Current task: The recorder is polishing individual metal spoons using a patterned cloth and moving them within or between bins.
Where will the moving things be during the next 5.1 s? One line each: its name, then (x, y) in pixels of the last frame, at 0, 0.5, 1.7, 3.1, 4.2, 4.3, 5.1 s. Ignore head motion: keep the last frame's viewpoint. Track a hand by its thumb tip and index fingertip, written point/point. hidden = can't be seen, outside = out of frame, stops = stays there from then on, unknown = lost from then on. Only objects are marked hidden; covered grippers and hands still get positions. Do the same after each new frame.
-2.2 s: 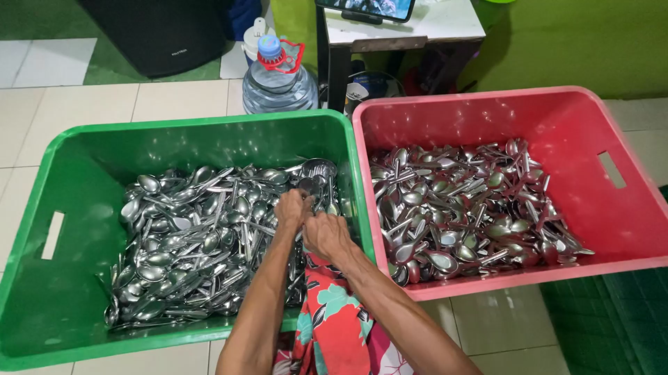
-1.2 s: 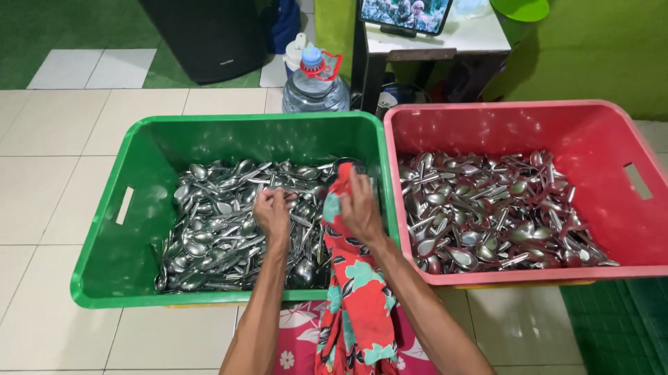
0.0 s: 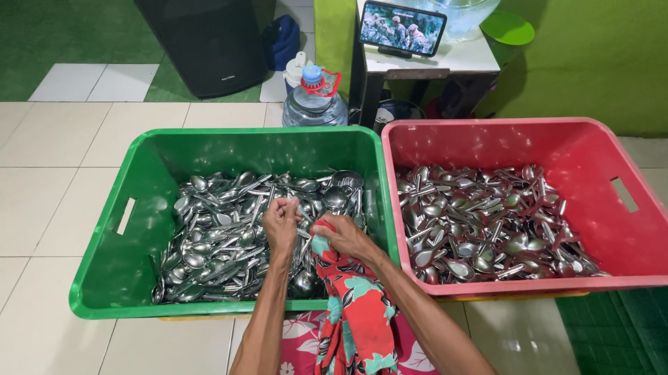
red floral cloth: (353, 302) (354, 297) (355, 301) (353, 312) (354, 305) (354, 303) (352, 316)
metal spoon: (303, 222) (313, 190) (308, 220) (289, 216) (318, 218) (322, 217) (279, 207)
left hand: (295, 199)/(295, 203) (324, 216)/(327, 217) (305, 204)/(303, 213) (260, 200)/(264, 210) (317, 224)/(322, 239) (317, 226)/(322, 239) (280, 222)/(281, 209)
right hand: (315, 231)/(317, 234) (326, 210)/(334, 223) (317, 224)/(319, 230) (314, 242)/(325, 242) (324, 218)/(325, 212) (332, 212)/(333, 208) (326, 235)/(326, 229)

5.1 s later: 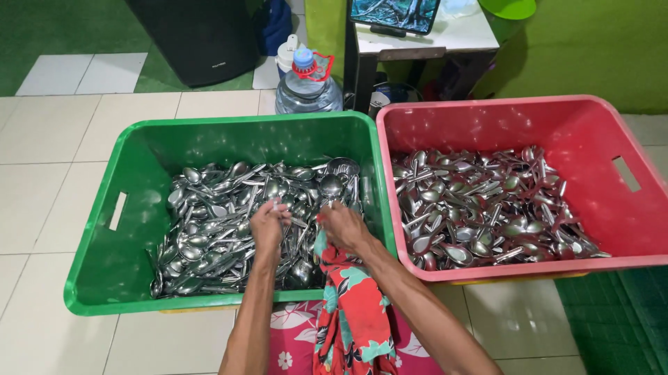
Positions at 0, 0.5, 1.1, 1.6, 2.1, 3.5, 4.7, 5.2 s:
red floral cloth: (351, 304) (352, 310) (352, 301) (350, 290) (354, 291) (354, 288) (356, 300) (353, 290)
metal spoon: hidden hidden hidden (301, 191) (318, 208) (313, 197) (315, 212) (321, 205)
left hand: (276, 212)/(277, 199) (312, 192)/(309, 184) (302, 230)/(302, 235) (294, 210)/(301, 215) (312, 217)/(317, 229) (303, 211)/(308, 217) (312, 219)/(313, 226) (307, 217)/(311, 229)
right hand: (323, 224)/(323, 219) (329, 225)/(329, 219) (328, 221)/(331, 216) (336, 201)/(334, 194) (330, 195)/(330, 196) (343, 184)/(340, 177) (319, 206)/(314, 207) (336, 191)/(329, 185)

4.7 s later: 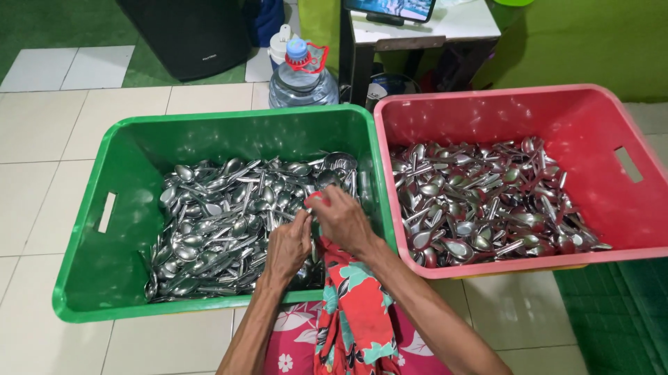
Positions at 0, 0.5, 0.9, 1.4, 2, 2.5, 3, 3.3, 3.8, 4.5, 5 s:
red floral cloth: (355, 300) (353, 290) (351, 279) (351, 274) (352, 283) (353, 288) (353, 304) (352, 289) (351, 286) (352, 274) (354, 303)
metal spoon: (312, 210) (318, 203) (313, 192) (324, 191) (291, 179) (317, 207) (318, 189) (321, 207) (316, 187) (320, 206) (301, 208)
left hand: (309, 218)/(310, 225) (303, 216)/(308, 227) (289, 200)/(263, 189) (329, 209)/(317, 240) (293, 200)/(304, 199) (309, 217)/(320, 232) (309, 225)/(303, 216) (313, 228)/(312, 220) (313, 225)/(308, 215) (314, 222)/(315, 226) (297, 212)/(300, 210)
right hand: (316, 204)/(310, 205) (333, 189)/(326, 183) (344, 182)/(341, 179) (337, 184)/(336, 181) (332, 190)/(330, 181) (336, 189)/(323, 185) (314, 216)/(299, 208) (344, 190)/(335, 179) (324, 206)/(318, 202) (355, 179)/(349, 176) (314, 210)/(301, 196)

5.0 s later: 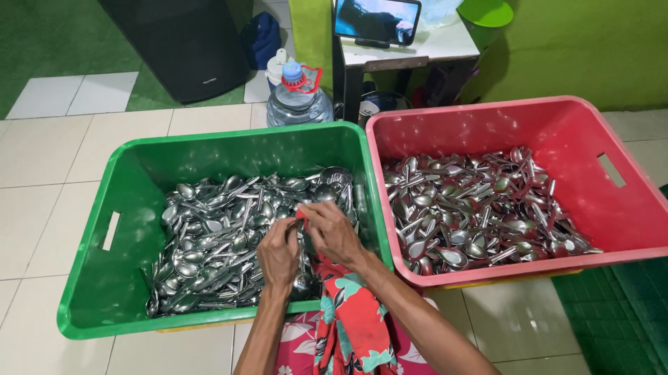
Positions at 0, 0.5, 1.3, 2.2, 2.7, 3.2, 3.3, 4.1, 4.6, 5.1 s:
red floral cloth: (353, 312) (351, 310) (347, 309) (349, 293) (350, 298) (350, 317) (348, 314) (349, 301) (346, 301) (350, 308)
metal spoon: (299, 221) (278, 223) (283, 229) (306, 221) (299, 217) (442, 172) hidden hidden hidden hidden
metal spoon: hidden hidden hidden hidden hidden hidden hidden (265, 216) (265, 212) (309, 224)
left hand: (294, 225)/(298, 223) (273, 218)/(275, 219) (272, 218)/(283, 221) (291, 230)/(304, 233) (287, 233)/(294, 233) (344, 177)/(343, 157) (320, 182)/(320, 171) (285, 228)/(273, 230) (274, 223)/(277, 227) (301, 234)/(311, 247)
right hand: (311, 222)/(298, 209) (301, 237)/(303, 238) (302, 244)/(305, 251) (331, 193)/(331, 191) (337, 208)/(340, 209) (326, 228)/(331, 223) (330, 219)/(330, 218) (328, 214)/(326, 213) (328, 215)/(325, 214) (317, 208)/(313, 206)

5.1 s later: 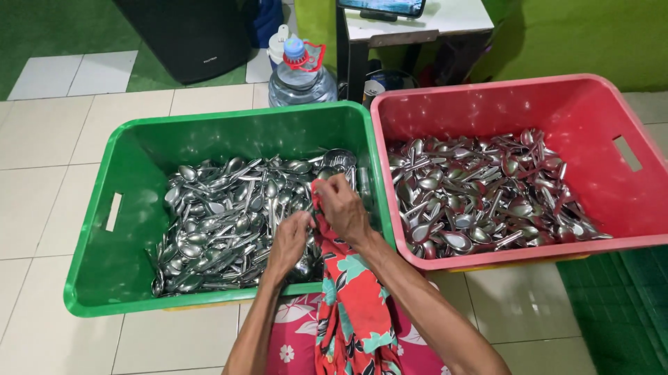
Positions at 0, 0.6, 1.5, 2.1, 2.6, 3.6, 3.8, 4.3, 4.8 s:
red floral cloth: (353, 290) (352, 279) (354, 286) (353, 279) (353, 274) (352, 278) (353, 270) (354, 284) (354, 280)
metal spoon: (312, 206) (317, 208) (310, 203) (319, 195) (310, 188) (317, 194) (319, 189) (321, 182) (282, 195)
left hand: (303, 216)/(314, 229) (306, 219)/(315, 236) (300, 214)/(310, 225) (301, 218)/(310, 229) (297, 214)/(305, 226) (303, 218)/(311, 230) (301, 215)/(312, 227) (314, 204)/(315, 211) (252, 200)/(254, 194)
right hand: (320, 190)/(316, 188) (341, 172)/(337, 172) (319, 191)/(317, 188) (344, 171)/(344, 175) (344, 174)/(342, 169) (339, 175)/(335, 171) (351, 176)/(346, 164) (320, 194)/(323, 199) (335, 188)/(330, 181)

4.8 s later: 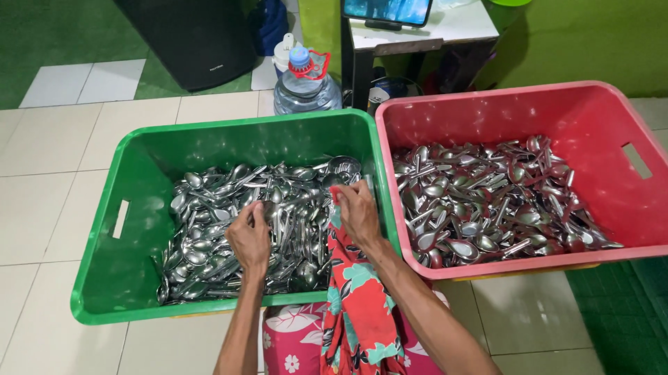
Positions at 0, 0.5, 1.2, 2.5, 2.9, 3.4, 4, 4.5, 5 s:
red floral cloth: (358, 290) (360, 290) (357, 285) (358, 306) (357, 297) (361, 295) (359, 297) (357, 296) (355, 289)
metal spoon: (287, 203) (310, 207) (333, 195) (285, 223) (265, 197) (274, 181) (320, 219) (315, 216) (320, 192)
left hand: (257, 208)/(259, 202) (285, 217)/(285, 208) (304, 221)/(304, 215) (272, 210)/(274, 214) (270, 201)/(274, 202) (276, 202)/(291, 207) (314, 229)/(325, 246) (308, 225)/(314, 237) (314, 231)/(313, 203)
right hand: (339, 197)/(334, 190) (343, 187)/(340, 186) (328, 206)/(324, 190) (307, 235)/(305, 237) (317, 222)/(312, 223) (322, 215)/(318, 206) (328, 203)/(323, 202) (329, 194)/(322, 195) (319, 205)/(322, 196)

